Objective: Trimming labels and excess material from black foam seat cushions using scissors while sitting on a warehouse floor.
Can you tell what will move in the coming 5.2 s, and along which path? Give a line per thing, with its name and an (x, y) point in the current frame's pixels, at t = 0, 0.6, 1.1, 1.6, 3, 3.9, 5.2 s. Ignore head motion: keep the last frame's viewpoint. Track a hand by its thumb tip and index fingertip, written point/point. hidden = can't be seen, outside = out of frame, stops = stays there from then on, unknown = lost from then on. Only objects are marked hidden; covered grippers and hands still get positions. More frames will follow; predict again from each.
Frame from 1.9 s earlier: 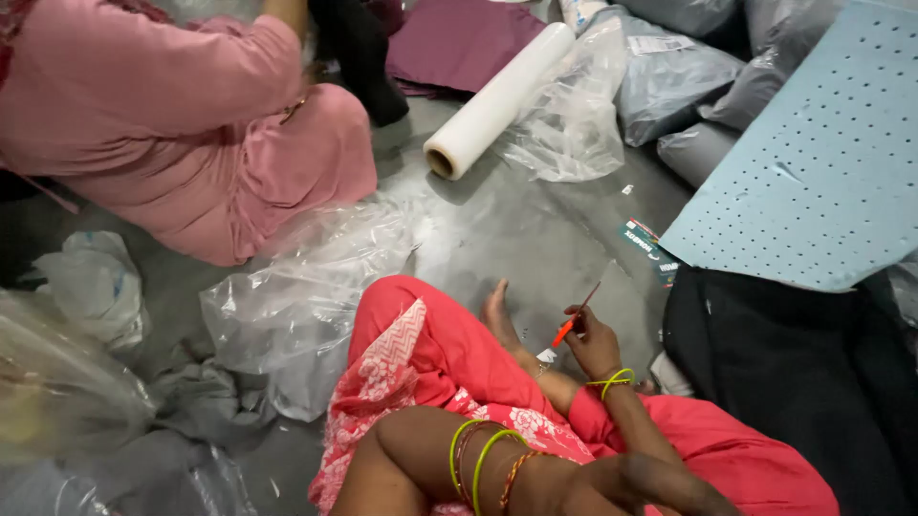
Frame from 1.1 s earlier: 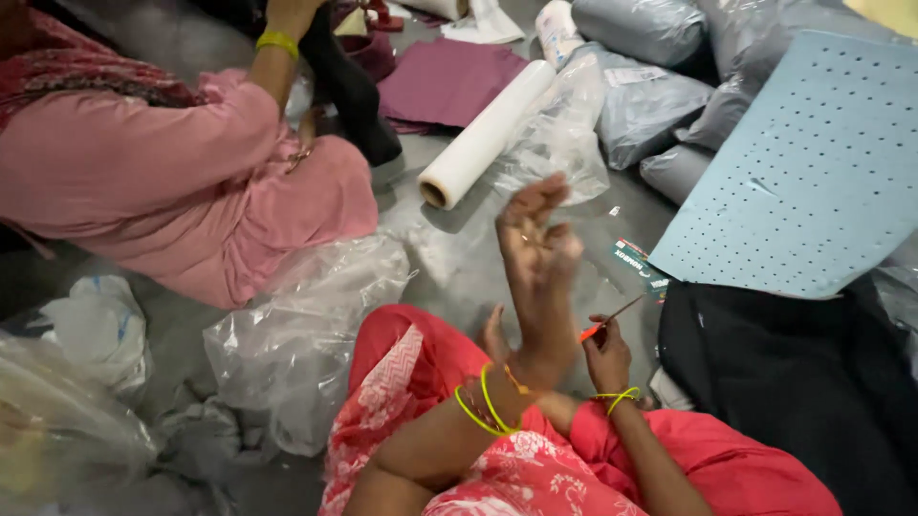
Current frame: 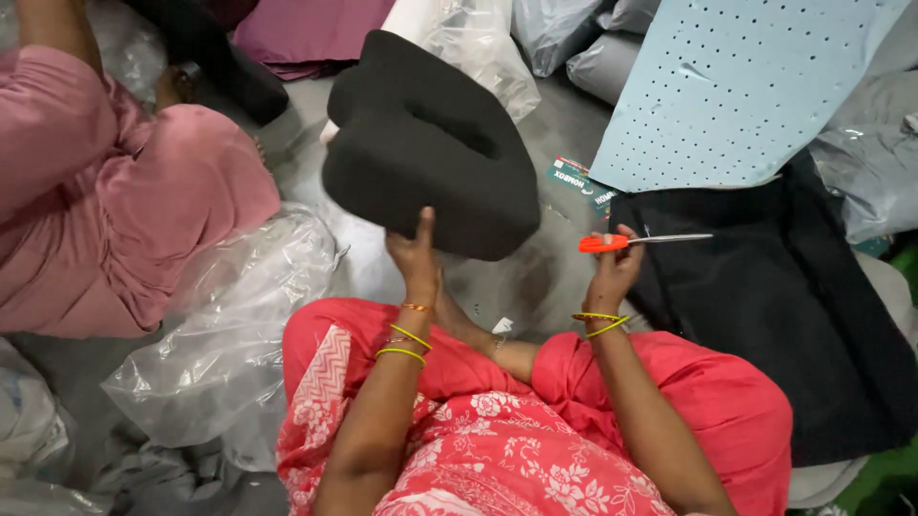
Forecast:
orange-handled scissors: (631, 241) (706, 227) (624, 207) (691, 214) (752, 237) (767, 237) hidden
black foam seat cushion: (430, 148) (606, 207) (627, 208) (582, 188) (533, 184) (490, 144) (410, 230)
left hand: (424, 213)/(406, 205) (561, 347)/(576, 321) (591, 347)/(593, 327) (514, 143)/(532, 123) (422, 191)/(443, 168) (337, 222)/(362, 196) (399, 202)/(419, 185)
right hand: (609, 235)/(621, 226) (703, 217)/(689, 214) (694, 230)/(685, 224) (692, 230)/(689, 219) (746, 226)/(739, 212) (757, 229)/(753, 218) (673, 234)/(640, 218)

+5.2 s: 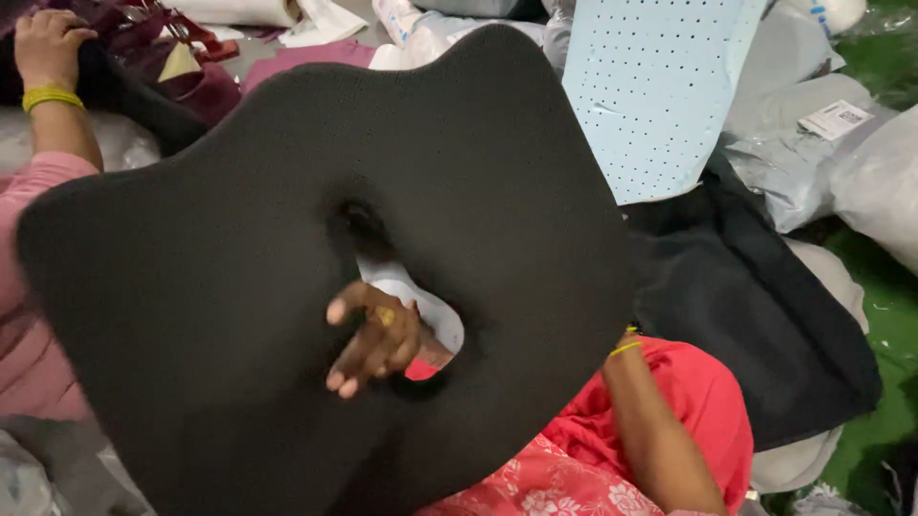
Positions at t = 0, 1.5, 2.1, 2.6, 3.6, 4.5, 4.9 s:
orange-handled scissors: hidden (705, 257) (689, 242) (679, 234) (721, 251) (636, 253) (641, 247)
black foam seat cushion: (344, 280) (475, 242) (181, 313) (141, 406) (153, 357) stops
black foam seat cushion with white label: hidden hidden hidden (397, 116) (397, 116) (456, 202) (469, 226)
left hand: (335, 255)/(359, 238) (380, 246)/(367, 234) (297, 307)/(215, 271) outside (372, 277)/(347, 235) (486, 237)/(453, 243) (530, 303)/(513, 266)
right hand: (613, 252)/(582, 241) (717, 240)/(698, 234) (700, 231)/(679, 227) (700, 234)/(672, 217) (706, 236)/(701, 234) (603, 258)/(607, 246) (608, 252)/(614, 228)

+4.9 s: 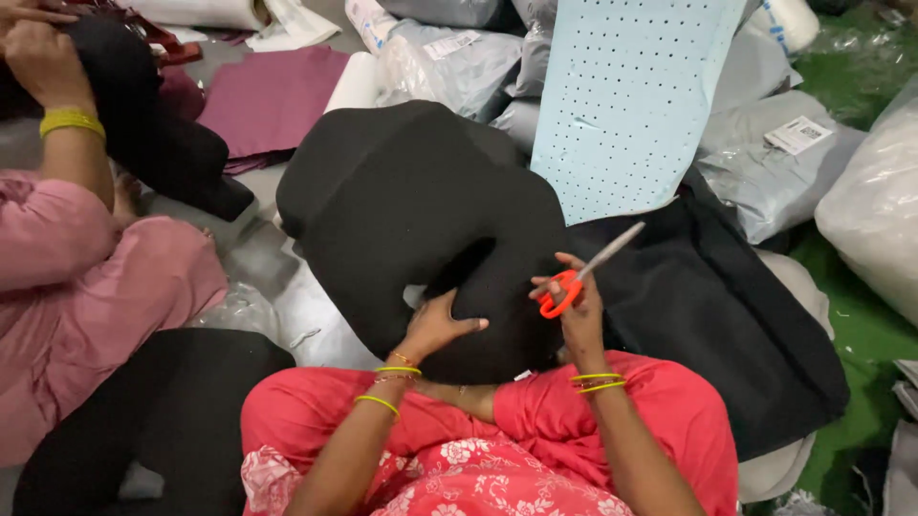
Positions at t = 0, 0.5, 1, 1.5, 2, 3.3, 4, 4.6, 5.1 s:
orange-handled scissors: (582, 274) (671, 285) (606, 318) (577, 322) (579, 325) (581, 328) (584, 329) (570, 330) (571, 326)
black foam seat cushion with white label: (430, 251) (397, 238) (445, 253) (456, 263) (456, 265) stops
left hand: (486, 326)/(471, 290) (421, 266)/(420, 230) (441, 280)/(466, 276) (458, 311)/(474, 303) (455, 318)/(463, 297) (453, 321)/(470, 305) (451, 320)/(466, 304) (454, 325)/(465, 304) (454, 328)/(463, 310)
right hand: (554, 279)/(560, 256) (638, 287)/(683, 249) (613, 357)/(618, 310) (588, 363)/(595, 316) (594, 370)/(599, 318) (601, 376)/(600, 322) (605, 371)/(601, 319) (585, 376)/(591, 324) (591, 372)/(594, 318)

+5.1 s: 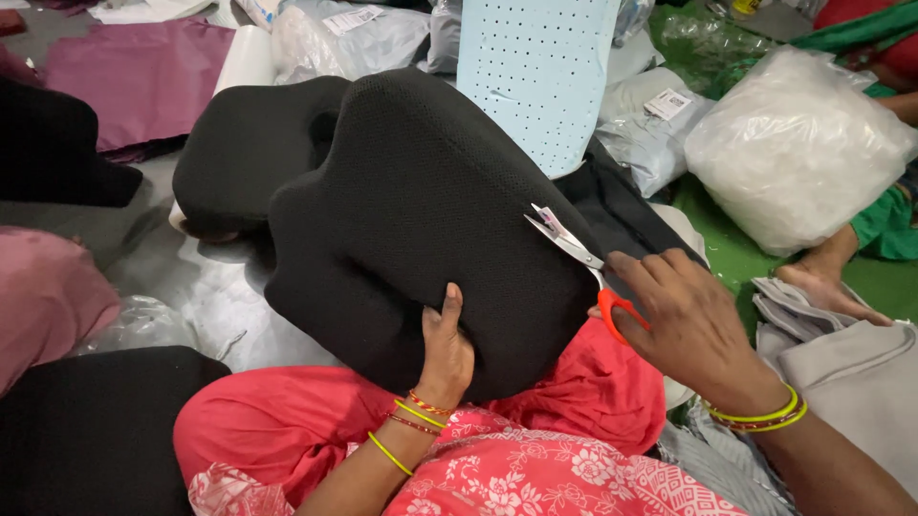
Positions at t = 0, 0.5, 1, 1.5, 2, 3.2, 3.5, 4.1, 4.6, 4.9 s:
orange-handled scissors: (594, 268) (599, 269) (603, 278) (597, 274) (598, 274) (599, 268) (637, 279) (597, 170) (595, 195) (586, 205)
black foam seat cushion with white label: (427, 236) (428, 234) (426, 231) (426, 232) (427, 232) (429, 232) (423, 219) (411, 178) (451, 201) (444, 209)
left hand: (452, 291)/(451, 274) (449, 291)/(452, 276) (447, 290)/(452, 290) (450, 290)/(456, 281) (450, 290)/(457, 284) (454, 294)/(455, 294) (440, 272)/(451, 266) (445, 231)/(469, 202) (530, 242)/(528, 230) (509, 190)/(495, 153)
right hand: (616, 307)/(617, 257) (620, 306)/(616, 259) (620, 320)/(623, 270) (615, 317)/(615, 266) (615, 311)/(617, 269) (612, 301)/(616, 260) (621, 314)/(639, 272) (549, 195)/(579, 146) (555, 214)/(577, 177) (552, 228)/(579, 186)

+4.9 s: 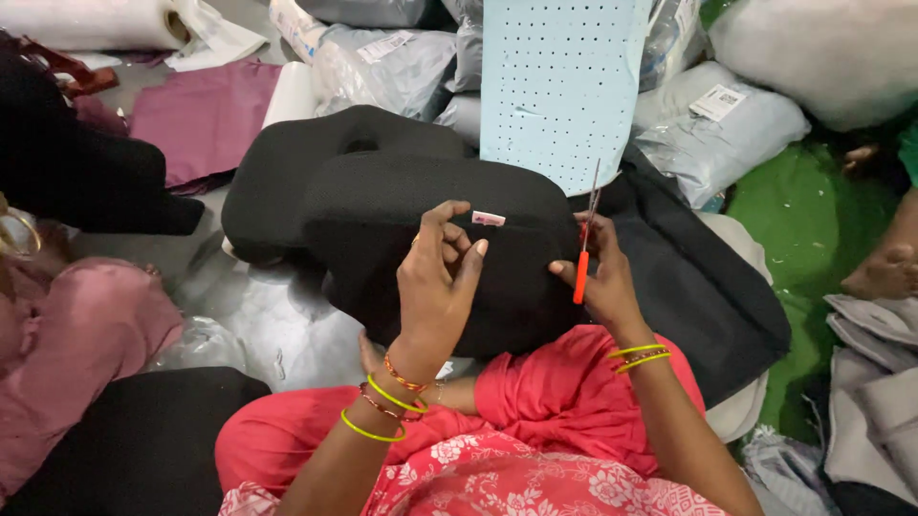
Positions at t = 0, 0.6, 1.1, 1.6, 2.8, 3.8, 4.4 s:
orange-handled scissors: (587, 241) (623, 262) (594, 305) (594, 329) (580, 275) (610, 395) (598, 380)
black foam seat cushion with white label: (442, 251) (433, 254) (428, 265) (433, 256) (428, 270) (411, 283) (408, 290)
left hand: (482, 244)/(465, 209) (474, 265)/(474, 263) (476, 275)/(473, 271) (466, 269)/(476, 251) (475, 345)/(476, 348) (474, 342)/(492, 361) (475, 354)/(489, 371)
right hand: (551, 266)/(579, 222) (583, 285)/(609, 247) (569, 340)/(579, 296) (567, 361)/(578, 316) (548, 298)/(577, 244) (623, 440)/(601, 381) (618, 416)/(590, 389)

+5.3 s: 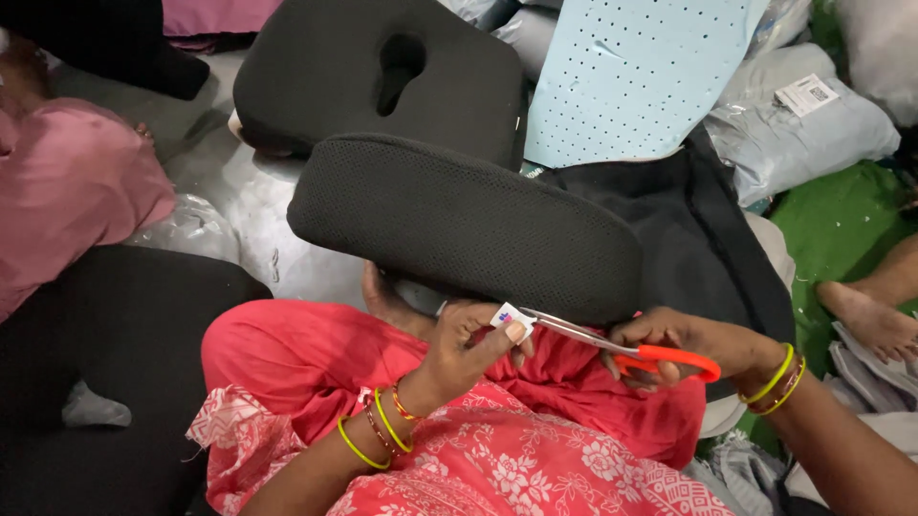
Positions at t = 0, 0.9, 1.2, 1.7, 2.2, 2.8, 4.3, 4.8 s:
orange-handled scissors: (624, 350) (609, 361) (608, 362) (604, 366) (601, 365) (600, 366) (588, 372) (588, 369)
right hand: (664, 376)/(622, 383) (648, 381)/(592, 389) (641, 385)/(596, 390) (629, 402)/(591, 387) (616, 404)/(583, 385) (620, 411)/(587, 384) (602, 417)/(578, 380) (607, 419)/(582, 384)

